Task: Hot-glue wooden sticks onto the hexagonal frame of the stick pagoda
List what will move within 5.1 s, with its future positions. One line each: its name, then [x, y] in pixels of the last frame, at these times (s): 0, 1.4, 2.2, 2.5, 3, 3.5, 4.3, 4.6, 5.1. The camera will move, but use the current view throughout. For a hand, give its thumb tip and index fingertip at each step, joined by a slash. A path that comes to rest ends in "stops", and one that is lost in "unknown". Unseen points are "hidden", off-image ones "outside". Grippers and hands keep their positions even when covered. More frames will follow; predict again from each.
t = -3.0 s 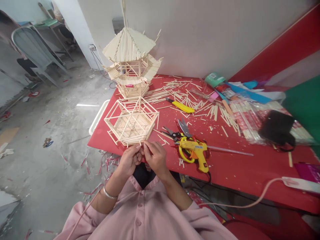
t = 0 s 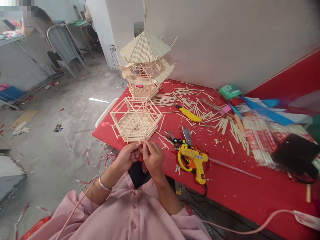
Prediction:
left hand: [140, 144]/[140, 149] [143, 149]/[144, 153] [145, 151]/[147, 152] [145, 152]/[148, 152] [144, 152]/[148, 151] [143, 153]/[147, 152] [156, 157]/[156, 156] [161, 152]/[160, 153] [159, 160]/[159, 161]
right hand: [146, 145]/[142, 140] [150, 145]/[146, 140] [149, 148]/[145, 142] [147, 153]/[143, 146] [147, 152]/[143, 145] [146, 152]/[143, 145] [196, 148]/[193, 147] [215, 128]/[212, 126] [218, 127]/[216, 125]

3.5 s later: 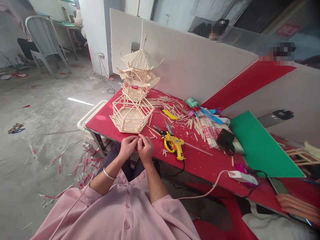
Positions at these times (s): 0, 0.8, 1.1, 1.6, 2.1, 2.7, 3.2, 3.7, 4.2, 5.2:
short wooden stick: hidden hidden hidden [189, 117] [136, 138] [133, 133] [132, 131] [131, 131] [131, 131] [129, 133]
left hand: [139, 139]/[142, 139] [152, 138]/[150, 140] [156, 135]/[153, 139] [155, 139]/[154, 143] [132, 134]/[133, 140] [131, 131]/[131, 137] [132, 131]/[132, 135] [131, 130]/[131, 134] [131, 129]/[131, 134] [128, 132]/[128, 137]
right hand: [142, 139]/[138, 135] [177, 134]/[175, 134] [187, 123]/[185, 123] [190, 119]/[188, 120] [138, 140]/[137, 138] [134, 132]/[131, 137] [133, 131]/[131, 135] [133, 131]/[131, 136] [133, 131]/[131, 135] [132, 134]/[130, 136]

